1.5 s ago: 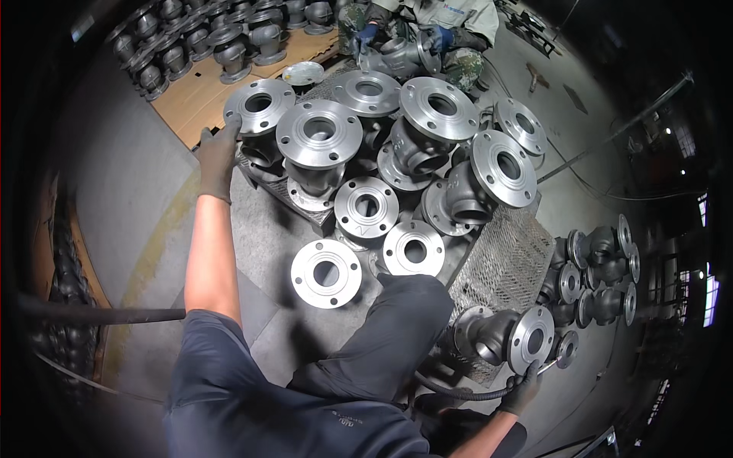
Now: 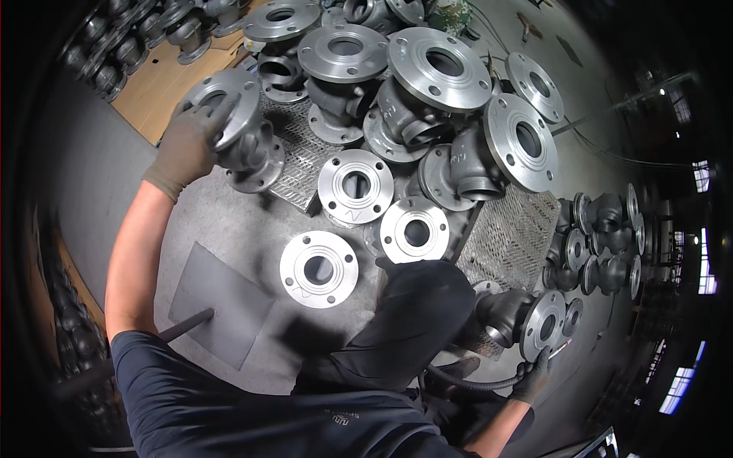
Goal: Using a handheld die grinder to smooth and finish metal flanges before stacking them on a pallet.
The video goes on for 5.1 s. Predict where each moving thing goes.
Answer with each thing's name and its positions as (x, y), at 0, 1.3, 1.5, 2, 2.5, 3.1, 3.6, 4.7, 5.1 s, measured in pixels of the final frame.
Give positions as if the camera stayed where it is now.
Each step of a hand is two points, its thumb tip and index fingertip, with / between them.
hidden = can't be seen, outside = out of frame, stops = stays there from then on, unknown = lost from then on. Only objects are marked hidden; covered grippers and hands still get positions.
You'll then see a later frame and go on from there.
die grinder with pink tip: (552, 356) (585, 302) (603, 282) (357, 160) (437, 162) (537, 411) (541, 419) (543, 416) (546, 410)
flanged metal valve body: (235, 128) (208, 113) (208, 113) (208, 113) (208, 113) (208, 113) hidden hidden hidden
flanged metal valve body: (518, 319) (565, 315) (562, 419) (284, 193) (285, 133) (506, 331) hidden hidden hidden
flanged metal valve body: (569, 317) (569, 317) (569, 317) (569, 317) (569, 317) (569, 317) (570, 320) (546, 356) (549, 347)
left hand: (216, 139)/(236, 96) (554, 255)/(538, 237) (499, 230)/(483, 205) (231, 155)/(236, 144) (228, 116)/(232, 107) (565, 300)/(581, 275) (552, 332)/(573, 326) (539, 363)/(559, 354) (529, 368)/(556, 357)
right hand: (548, 348)/(542, 352) (561, 309)/(560, 296) (562, 305)/(562, 276) (333, 179)/(336, 160) (414, 184)/(407, 160) (536, 411)/(533, 399) (539, 420)/(537, 408) (541, 421)/(538, 407) (541, 416)/(542, 402)

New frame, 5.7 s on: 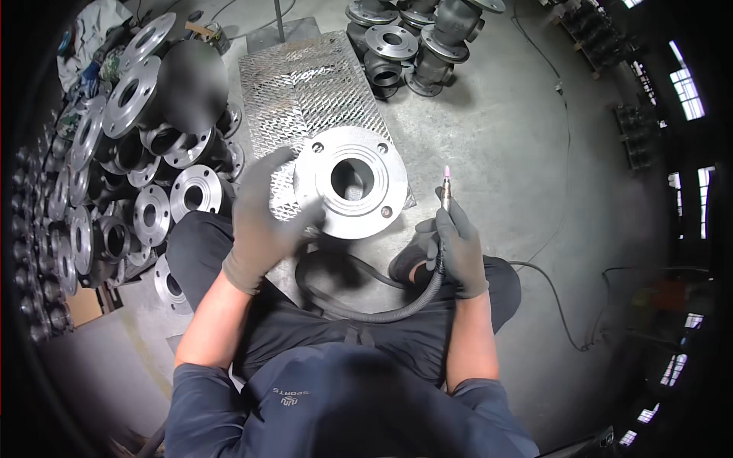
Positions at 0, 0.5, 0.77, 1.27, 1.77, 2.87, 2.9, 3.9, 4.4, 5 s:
die grinder with pink tip: (446, 197) (443, 176) (446, 190) (453, 200) hidden (450, 213) (459, 200) (425, 171) (397, 176) (330, 214)
flanged metal valve body: (348, 184) (369, 202) (373, 213) (380, 215) (375, 219) (380, 213) (380, 210) (343, 178) (291, 198) (279, 206)
left hand: (316, 198)/(293, 152) (335, 204)/(344, 209) (356, 240)/(351, 238) (381, 249)/(381, 239) (376, 255)/(378, 250) (371, 234)/(374, 227) (368, 228)/(371, 222) (386, 228)/(396, 153) (265, 236)/(236, 161) (260, 247)/(219, 181)
right hand: (441, 210)/(438, 195) (434, 191)/(436, 183) (431, 202)/(430, 193) (489, 214)/(473, 180) (429, 247)/(434, 247) (467, 232)/(456, 211) (470, 218)/(462, 191) (405, 186)/(402, 191) (397, 196)/(385, 183) (344, 239)/(338, 198)

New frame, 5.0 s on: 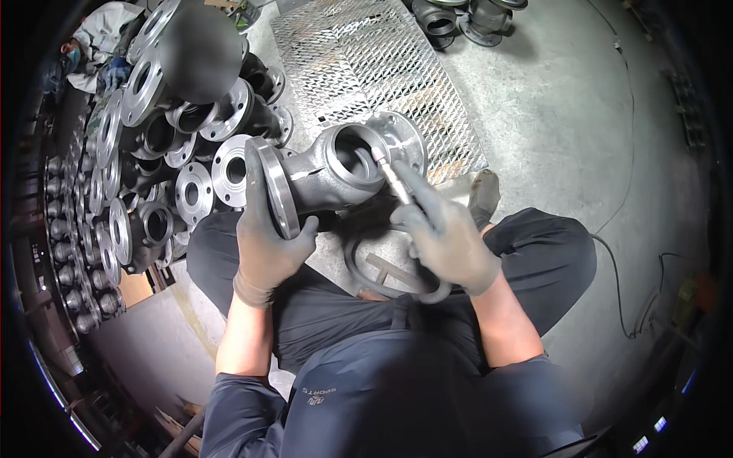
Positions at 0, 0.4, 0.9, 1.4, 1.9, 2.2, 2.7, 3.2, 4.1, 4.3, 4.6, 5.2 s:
die grinder with pink tip: (394, 181) (336, 192) (340, 192) (445, 175) (404, 167) (411, 167) (414, 173) (415, 165) (418, 159) (408, 161) (431, 183) (416, 184)
flanged metal valve body: (332, 172) (332, 167) (332, 166) (346, 165) (334, 166) (335, 166) (343, 162) (346, 165) (337, 164) (334, 168) (338, 162) (336, 161)
left hand: (311, 223)/(255, 152) (318, 215)/(262, 150) (318, 214)/(261, 149) (323, 220)/(262, 141) (293, 219)/(250, 155) (294, 220)/(251, 159) (308, 215)/(258, 142) (311, 232)/(274, 158) (330, 226)/(274, 147) (325, 237)/(276, 160) (310, 173)/(256, 124) (308, 209)/(255, 131)
right hand: (411, 211)/(402, 162) (354, 216)/(338, 174) (357, 215)/(341, 173) (452, 197)/(447, 156) (414, 182)/(405, 149) (415, 183)/(408, 152) (421, 194)/(415, 164) (420, 183)/(418, 152) (419, 168)/(412, 144) (413, 171)/(405, 145) (436, 198)/(431, 167) (423, 202)/(418, 169)

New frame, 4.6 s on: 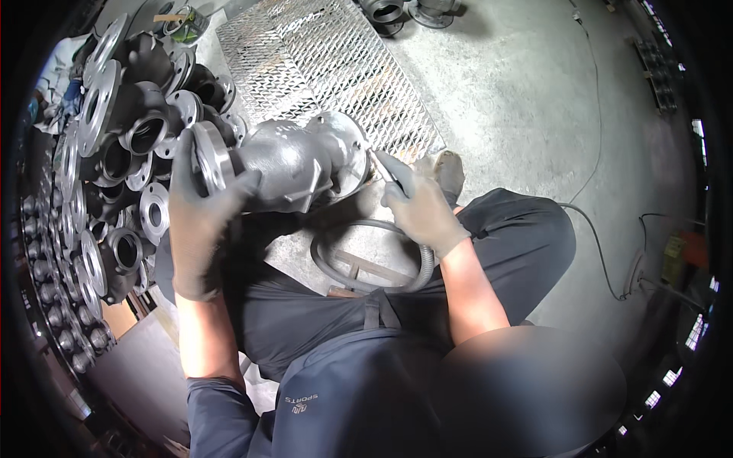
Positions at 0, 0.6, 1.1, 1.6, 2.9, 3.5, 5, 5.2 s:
die grinder with pink tip: (385, 172) (369, 175) (358, 156) (356, 157) (364, 179) (345, 167) (373, 161) (376, 155)
flanged metal valve body: (281, 164) (279, 162) (275, 166) (274, 166) (276, 149) (266, 153) (270, 142) (268, 141)
left hand: (250, 179)/(199, 136) (258, 216)/(195, 145) (251, 197)/(192, 160) (255, 198)/(194, 160) (245, 190)/(191, 112) (234, 167)/(190, 151) (239, 156)/(191, 116) (239, 154)/(192, 114)
right hand: (391, 187)/(383, 155) (378, 192)/(370, 159) (361, 170)/(357, 137) (361, 172)/(353, 143) (370, 192)/(361, 166) (351, 189)/(347, 155) (392, 173)/(369, 151) (393, 168)/(370, 146)

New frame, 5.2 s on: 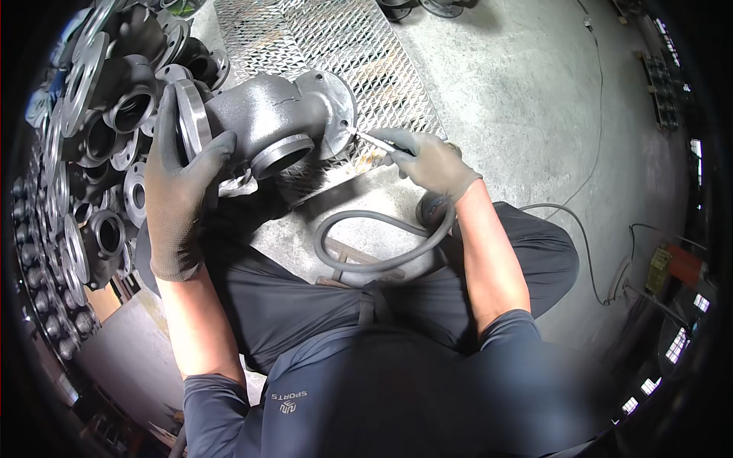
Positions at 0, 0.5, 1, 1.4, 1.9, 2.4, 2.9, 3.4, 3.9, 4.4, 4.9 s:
die grinder with pink tip: (376, 142) (376, 142) (411, 123) (356, 138) (376, 95) (429, 97) (421, 119) (418, 109) (429, 106) (336, 189) (332, 179)
flanged metal valve body: (261, 121) (260, 121) (259, 130) (246, 129) (277, 127) (323, 89) (330, 107) (302, 125) (324, 140) stops
left hand: (228, 135)/(179, 89) (225, 139)/(177, 90) (251, 204)/(197, 116) (224, 133)/(207, 110) (306, 188)/(294, 158) (340, 112)/(329, 109) (234, 61)/(256, 89) (217, 105)/(221, 97) (318, 208)/(255, 124) (303, 192)/(233, 123) (308, 187)/(231, 119)
right hand: (392, 157)/(369, 132) (391, 152)/(377, 136) (410, 141)/(405, 125) (320, 177)/(336, 142) (350, 132)/(357, 100) (406, 98)/(403, 112) (387, 130)/(394, 128) (392, 115)/(390, 118) (425, 117)/(414, 120) (348, 209)/(335, 159) (340, 201)/(329, 153)

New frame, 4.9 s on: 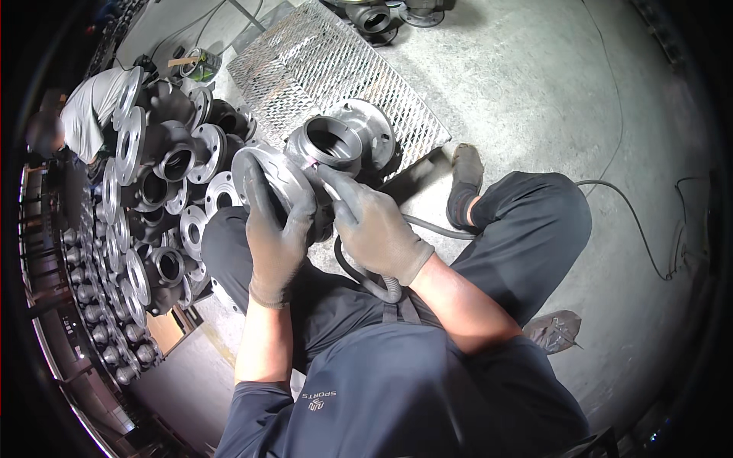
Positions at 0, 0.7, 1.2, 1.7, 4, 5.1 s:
die grinder with pink tip: (331, 188) (325, 182) (410, 178) (373, 150) (382, 177) (369, 172)
flanged metal valve body: (317, 159) (317, 159) (316, 161) (305, 158) (291, 171) (286, 176)
left hand: (310, 196)/(246, 157) (310, 199)/(251, 160) (321, 227)/(260, 166) (311, 216)/(247, 165) (258, 176)/(228, 155) (258, 197)/(214, 164)
right hand: (340, 204)/(325, 168) (335, 196)/(318, 159) (418, 200)/(407, 163) (378, 167)/(374, 138) (389, 189)/(381, 161) (382, 189)/(372, 156)

